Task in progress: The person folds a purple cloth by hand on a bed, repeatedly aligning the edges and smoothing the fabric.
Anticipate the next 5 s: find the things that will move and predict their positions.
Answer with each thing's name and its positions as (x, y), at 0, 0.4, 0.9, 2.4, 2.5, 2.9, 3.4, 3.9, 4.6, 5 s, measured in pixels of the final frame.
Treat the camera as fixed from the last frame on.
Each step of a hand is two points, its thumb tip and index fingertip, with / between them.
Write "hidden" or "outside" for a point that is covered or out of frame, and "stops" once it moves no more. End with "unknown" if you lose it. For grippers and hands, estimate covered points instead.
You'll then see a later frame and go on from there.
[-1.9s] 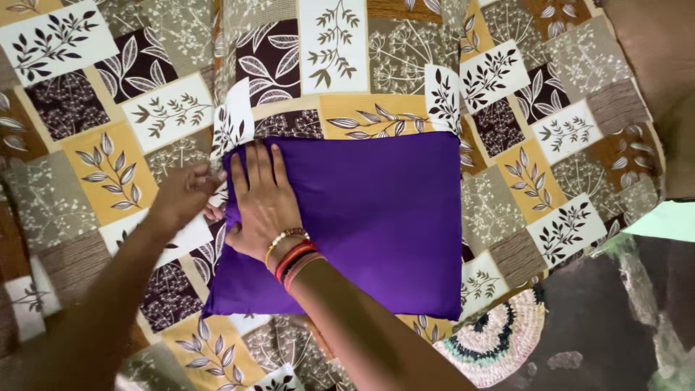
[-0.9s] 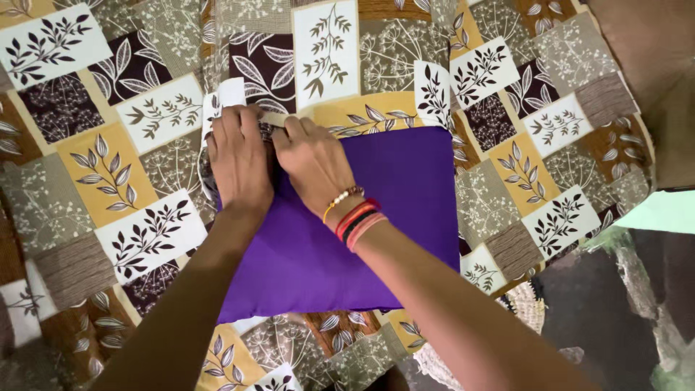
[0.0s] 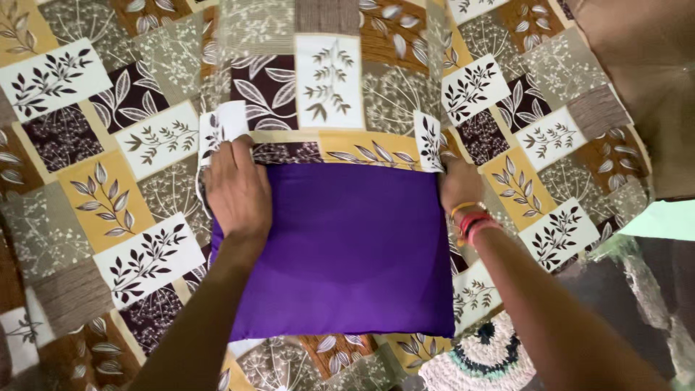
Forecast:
purple pillow: (337, 250) (340, 250) (340, 234) (330, 242) (328, 242) (313, 239) (326, 235) (329, 243) (327, 240) (320, 242)
leaf-patterned patchwork pillowcase: (328, 85) (330, 86) (331, 67) (342, 72) (341, 72) (320, 68) (323, 69) (323, 76) stops
left hand: (250, 164)/(247, 145) (242, 165)/(242, 150) (453, 185)/(460, 137) (418, 176)/(438, 141) (418, 177)/(432, 143) (204, 132)/(205, 94) (207, 176)/(212, 163) (198, 202)/(189, 191) (271, 165)/(266, 100) (246, 161)/(251, 106)
right hand: (449, 170)/(447, 166) (435, 179)/(436, 178) (450, 147)/(449, 140) (446, 238)/(445, 237) (463, 214)/(466, 211) (290, 162)/(288, 141) (212, 248)/(223, 157) (213, 252)/(224, 165) (280, 165)/(273, 158) (357, 148)/(349, 123)

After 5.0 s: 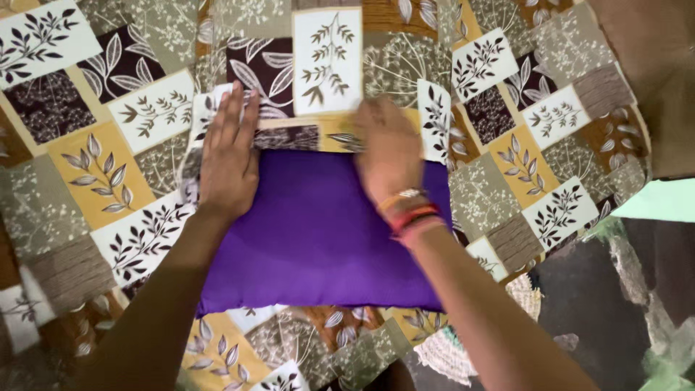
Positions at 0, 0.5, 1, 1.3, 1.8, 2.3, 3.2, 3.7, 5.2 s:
purple pillow: (326, 231) (333, 233) (323, 233) (330, 235) (316, 240) (316, 240) (316, 240) (317, 251) (334, 158)
leaf-patterned patchwork pillowcase: (327, 65) (334, 70) (320, 60) (331, 52) (334, 47) (342, 29) (324, 33) (337, 40) outside
left hand: (249, 150)/(254, 93) (241, 133)/(223, 86) (204, 134)/(195, 124) (212, 147)/(219, 151) (387, 62)/(385, 16) outside outside (240, 46)/(218, 33) (214, 128)/(208, 151)
right hand: (364, 137)/(357, 111) (450, 175)/(454, 159) (431, 169)/(427, 154) (459, 183)/(456, 176) (399, 39)/(439, 13) outside outside (412, 50)/(451, 46) (459, 155)/(459, 153)

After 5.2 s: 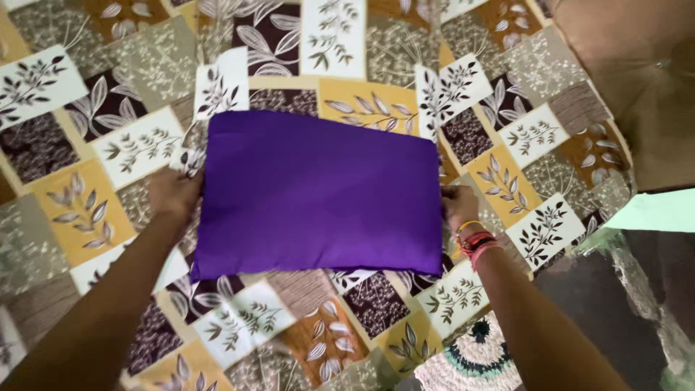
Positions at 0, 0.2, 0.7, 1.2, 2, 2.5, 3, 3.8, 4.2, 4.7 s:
purple pillow: (321, 198) (320, 194) (317, 188) (327, 193) (331, 204) (333, 196) (335, 185) (329, 196) (328, 191) (322, 195)
leaf-patterned patchwork pillowcase: (326, 56) (324, 61) (324, 63) (321, 64) (330, 80) (322, 77) (322, 75) (321, 74) (321, 70) (326, 69)
left hand: (206, 172)/(199, 193) (177, 152)/(186, 145) (248, 115)/(214, 68) (279, 131)/(268, 86) (212, 149)/(218, 153) (211, 168)/(207, 166) (210, 170)/(204, 154) (267, 147)/(264, 86) (264, 137)/(256, 127) (280, 135)/(262, 113)
right hand: (439, 193)/(439, 192) (444, 192)/(437, 197) (343, 128)/(350, 114) (301, 131)/(300, 126) (252, 264)/(212, 190) (252, 239)/(220, 185) (212, 203)/(225, 167) (287, 147)/(284, 144) (374, 110)/(363, 76) (385, 137)/(376, 119)

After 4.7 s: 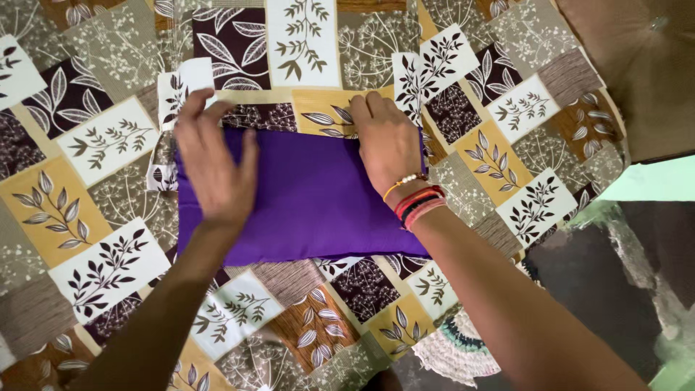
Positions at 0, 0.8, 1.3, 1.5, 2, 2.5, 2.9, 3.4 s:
purple pillow: (302, 195) (309, 196) (310, 188) (311, 185) (309, 120) (321, 129) (322, 134) (310, 150)
leaf-patterned patchwork pillowcase: (300, 59) (303, 64) (309, 62) (310, 57) (303, 18) (312, 17) (318, 18) (306, 11)
left hand: (253, 132)/(231, 110) (299, 118)/(320, 72) (176, 126)/(181, 123) (184, 120)/(199, 127) (176, 99)/(187, 93) (192, 132)/(194, 125) (183, 115)/(188, 142) (152, 120)/(131, 102)
right hand: (368, 131)/(357, 113) (421, 152)/(419, 139) (423, 139)/(422, 136) (418, 152)/(407, 159) (411, 87)/(402, 102) (433, 150)/(431, 147) (431, 145)/(434, 147) (448, 122)/(456, 124)

